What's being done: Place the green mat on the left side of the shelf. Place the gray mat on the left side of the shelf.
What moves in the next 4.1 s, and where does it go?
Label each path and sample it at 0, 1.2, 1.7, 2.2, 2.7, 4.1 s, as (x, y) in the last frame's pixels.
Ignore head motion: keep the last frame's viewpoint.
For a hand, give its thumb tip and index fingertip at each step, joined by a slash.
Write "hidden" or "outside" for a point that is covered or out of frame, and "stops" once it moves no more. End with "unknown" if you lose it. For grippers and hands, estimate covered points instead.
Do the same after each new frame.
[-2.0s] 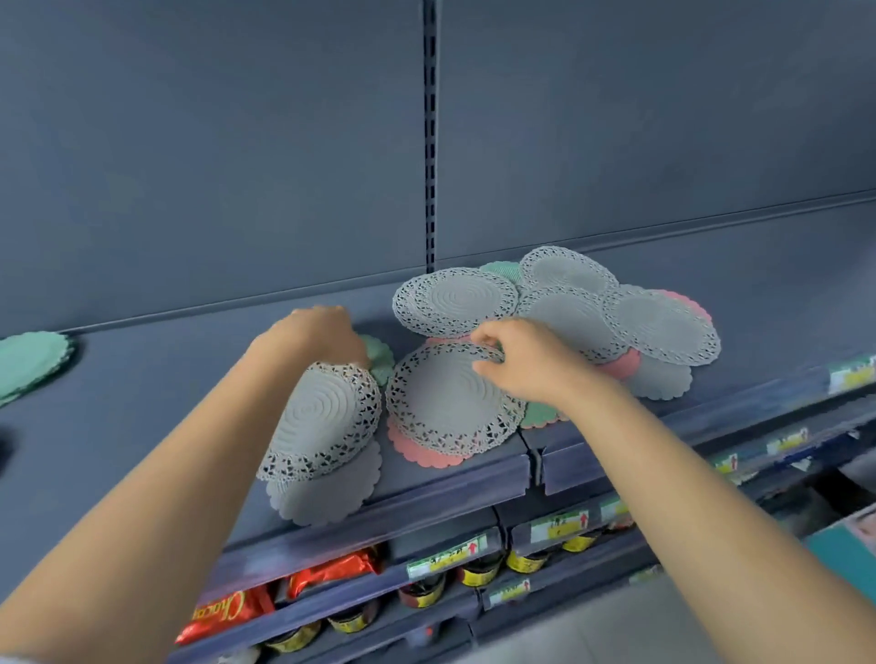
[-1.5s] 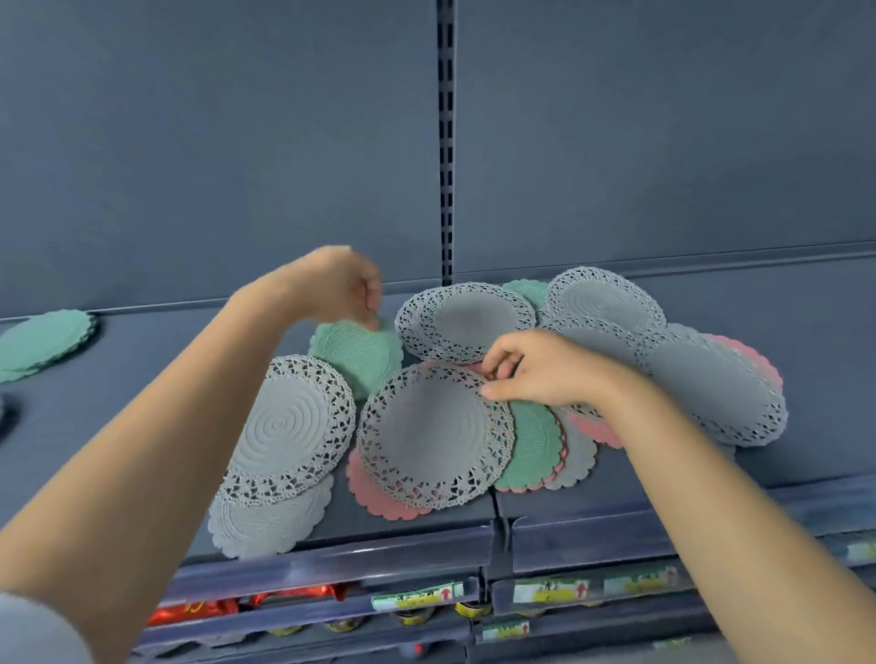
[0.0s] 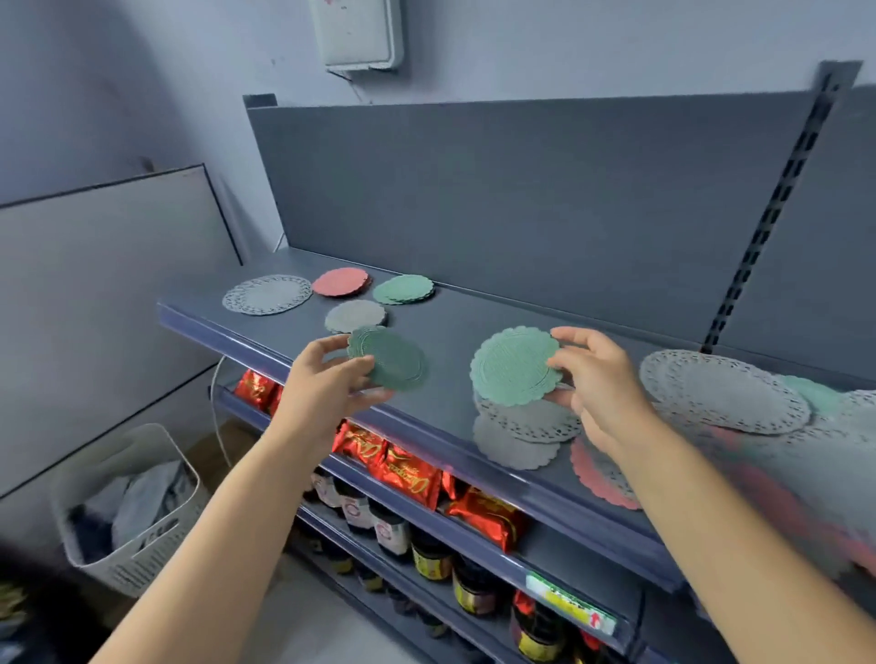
green scalloped mat: (387, 357) (397, 281) hidden hidden hidden hidden
green scalloped mat: (516, 366) (435, 292) (398, 285) stops
left hand: (369, 363)/(356, 342) (387, 279)/(394, 267) (395, 266)/(400, 264) (399, 285)/(412, 271) (430, 294)/(449, 278) (554, 447)/(540, 415)
right hand: (550, 360)/(548, 334) (459, 291)/(462, 274) (416, 282)/(425, 270) (414, 280)/(424, 278) (462, 329)/(492, 323) (564, 456)/(571, 444)

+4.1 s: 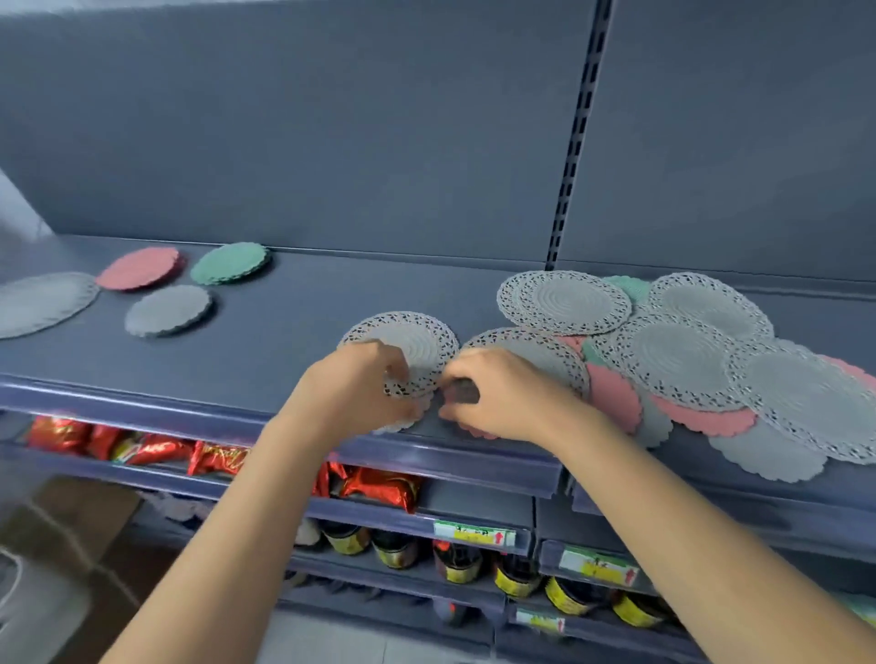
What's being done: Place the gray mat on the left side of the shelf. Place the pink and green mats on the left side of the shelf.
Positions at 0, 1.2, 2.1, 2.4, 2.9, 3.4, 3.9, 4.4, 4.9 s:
gray scalloped mat: (398, 418) (534, 366) (69, 343) (47, 322) (128, 307) hidden hidden hidden hidden
gray scalloped mat: (652, 422) (651, 383) (227, 323) (176, 282) (168, 292) (160, 308) (167, 309) stops
left hand: (425, 402)/(406, 372) (490, 372)/(513, 382) (35, 394)/(8, 341) (12, 341)/outside (123, 308)/(151, 279) (131, 302)/(138, 303) (150, 287)/(191, 263) (382, 448)/(424, 396) (574, 387)/(581, 344)
right hand: (436, 408)/(441, 393) (685, 375)/(689, 396) (264, 344)/(266, 294) (207, 302)/(216, 262) (195, 290)/(194, 261) (191, 298)/(202, 279) (188, 297)/(228, 273) (420, 488)/(486, 448) (629, 442)/(663, 410)

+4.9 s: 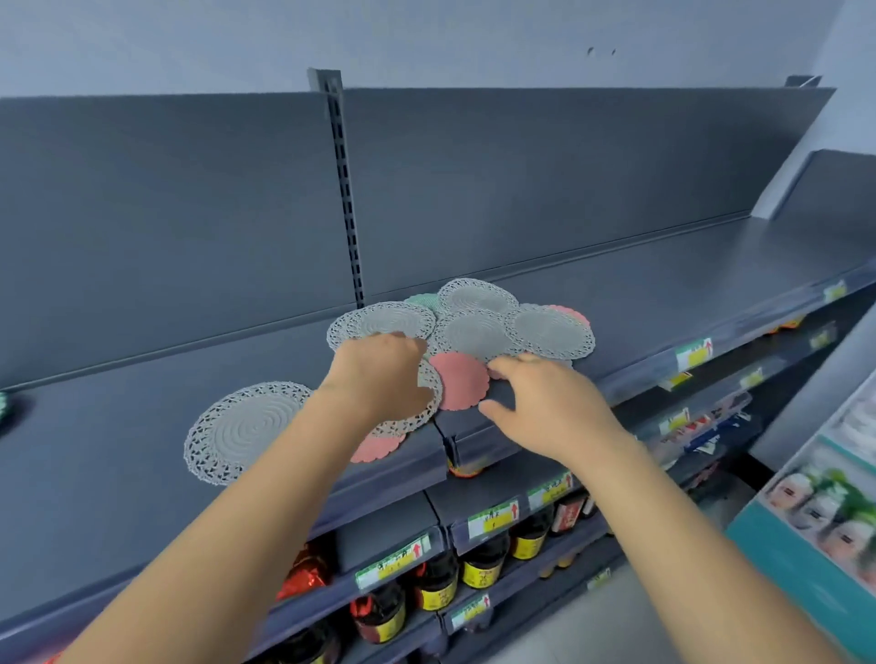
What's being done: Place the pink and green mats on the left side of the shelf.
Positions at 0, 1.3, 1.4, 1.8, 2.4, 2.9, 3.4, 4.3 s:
pink scalloped mat: (458, 379) (458, 379) (458, 379) (454, 348) (12, 494) outside outside outside
green scalloped mat: (424, 301) (417, 306) (416, 303) (430, 248) (207, 368) outside outside outside
left hand: (430, 379)/(420, 348) (438, 314)/(426, 303) (446, 331)/(425, 313) (451, 344)/(434, 329) outside outside outside outside
right hand: (479, 395)/(488, 367) (425, 307)/(425, 286) (429, 301)/(423, 281) (443, 233)/(435, 238) (218, 352)/(205, 324) outside outside outside/(60, 378)

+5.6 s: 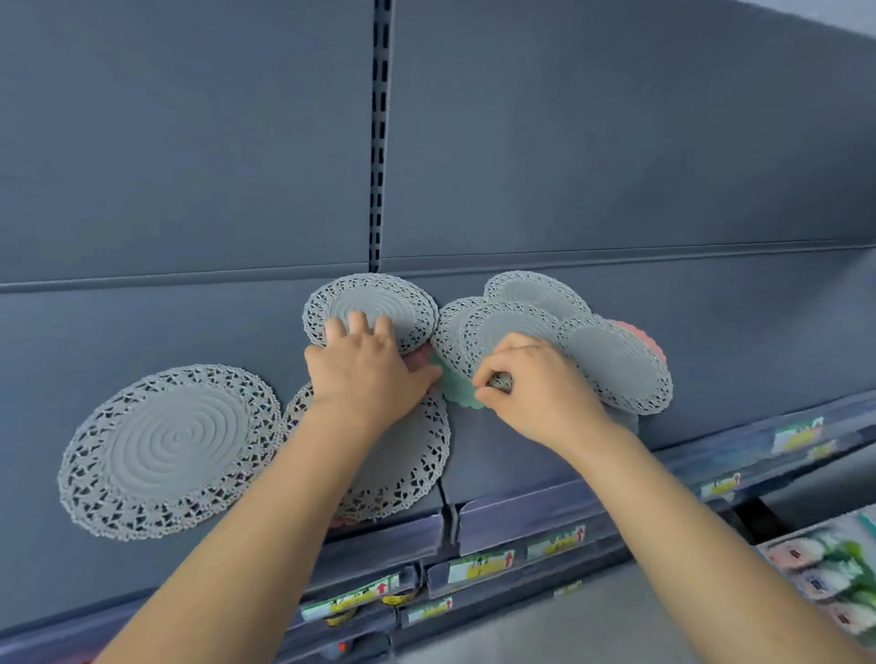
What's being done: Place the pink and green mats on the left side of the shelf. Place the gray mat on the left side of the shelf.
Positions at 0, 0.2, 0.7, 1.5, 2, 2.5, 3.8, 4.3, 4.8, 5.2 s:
pink scalloped mat: (420, 360) (420, 360) (424, 381) (428, 377) (335, 263) outside outside outside stops
green scalloped mat: (458, 385) (458, 385) (458, 385) (487, 274) (457, 274) (162, 347) outside outside stops
large gray lace mat: (513, 335) (512, 339) (521, 308) (535, 322) stops
left hand: (439, 357)/(379, 328) (432, 354)/(384, 326) (426, 369)/(421, 320) (438, 374)/(419, 350) (323, 265)/(280, 250) outside outside outside (261, 549)/(277, 427) (519, 433)/(516, 402)
right hand: (478, 386)/(472, 388) (483, 383)/(484, 383) (506, 322)/(466, 321) (497, 273)/(512, 286) (485, 286)/(471, 275) (207, 339)/(198, 317) outside outside (319, 539)/(365, 478) (568, 470)/(575, 432)

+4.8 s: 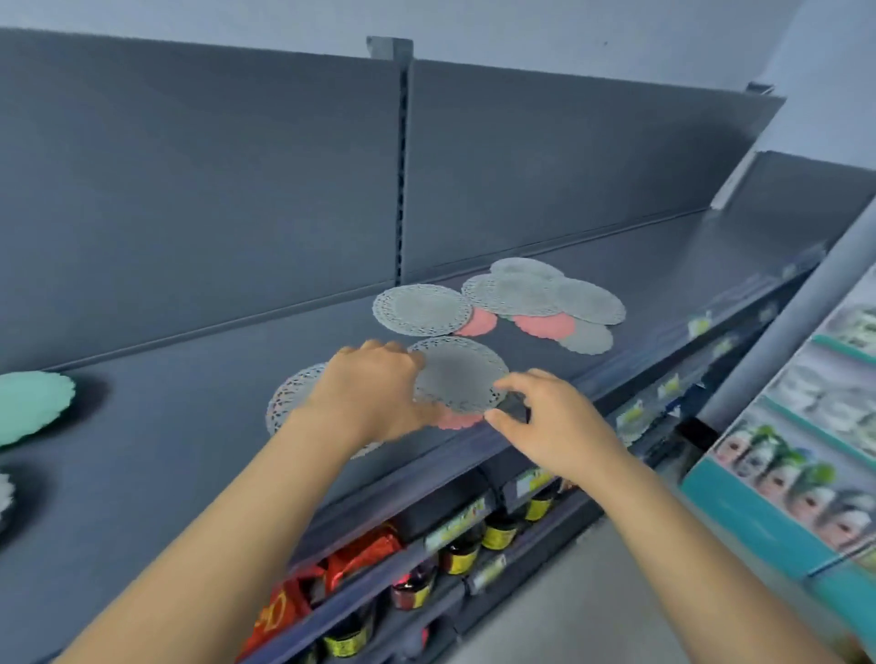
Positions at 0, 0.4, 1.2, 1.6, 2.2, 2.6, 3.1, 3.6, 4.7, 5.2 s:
gray scalloped mat: (587, 337) (587, 337) (584, 333) (603, 288) (605, 271) (527, 302) (288, 443) (48, 441) outside outside
gray scalloped mat: hidden hidden (583, 299) (576, 290) (579, 246) (504, 319) (159, 540) outside hidden hidden
large gray lace mat: (524, 294) (524, 294) (521, 302) (479, 301) stops
left hand: (462, 410)/(423, 365) (555, 342)/(543, 330) (516, 290)/(481, 266) (570, 286)/(552, 260) (566, 261)/(555, 235) (507, 332)/(457, 317) (136, 572)/(128, 585) outside (47, 399)/(29, 386) (593, 365)/(559, 336)
right hand: (484, 406)/(488, 377) (590, 355)/(583, 338) (582, 327)/(587, 298) (603, 279)/(597, 260) (611, 254)/(600, 244) (536, 278)/(524, 266) (287, 395)/(287, 380) (60, 388)/(94, 397) (124, 441)/(163, 379) (652, 401)/(643, 357)

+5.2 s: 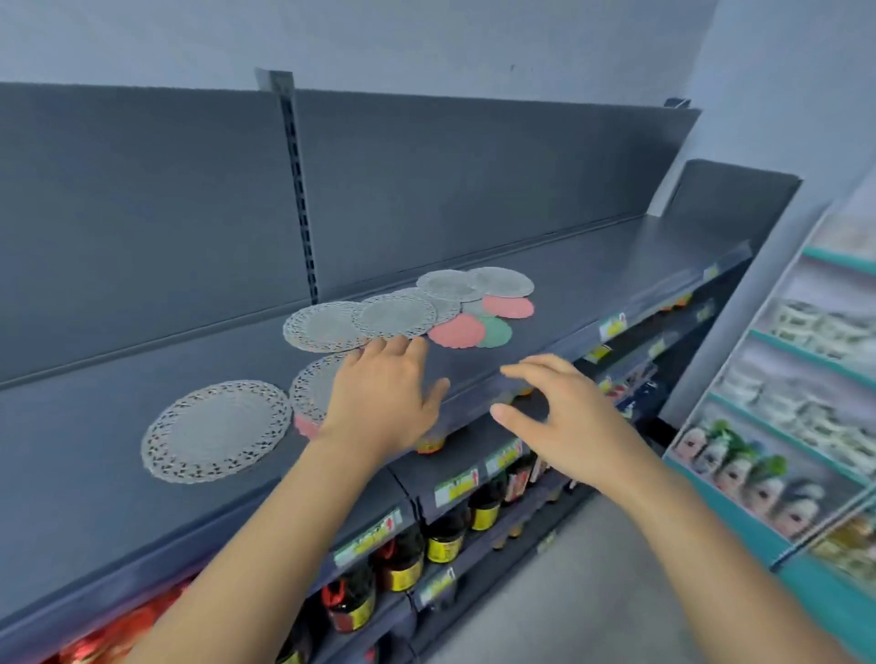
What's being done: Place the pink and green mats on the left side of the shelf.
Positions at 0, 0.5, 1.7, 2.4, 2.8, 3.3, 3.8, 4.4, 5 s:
pink scalloped mat: (456, 331) (473, 327) (483, 315) outside outside outside outside outside hidden
green scalloped mat: (493, 331) (493, 331) (515, 286) (194, 452) outside outside outside outside hidden
left hand: (447, 371)/(424, 345) (492, 345)/(466, 322) (500, 299)/(483, 305) outside outside outside outside (156, 430)/(129, 402) (445, 340)/(431, 326)
right hand: (491, 403)/(495, 360) (532, 347)/(528, 333) (514, 287)/(521, 282) (211, 413)/(189, 405) outside outside outside (193, 441)/(219, 407) (494, 370)/(490, 346)

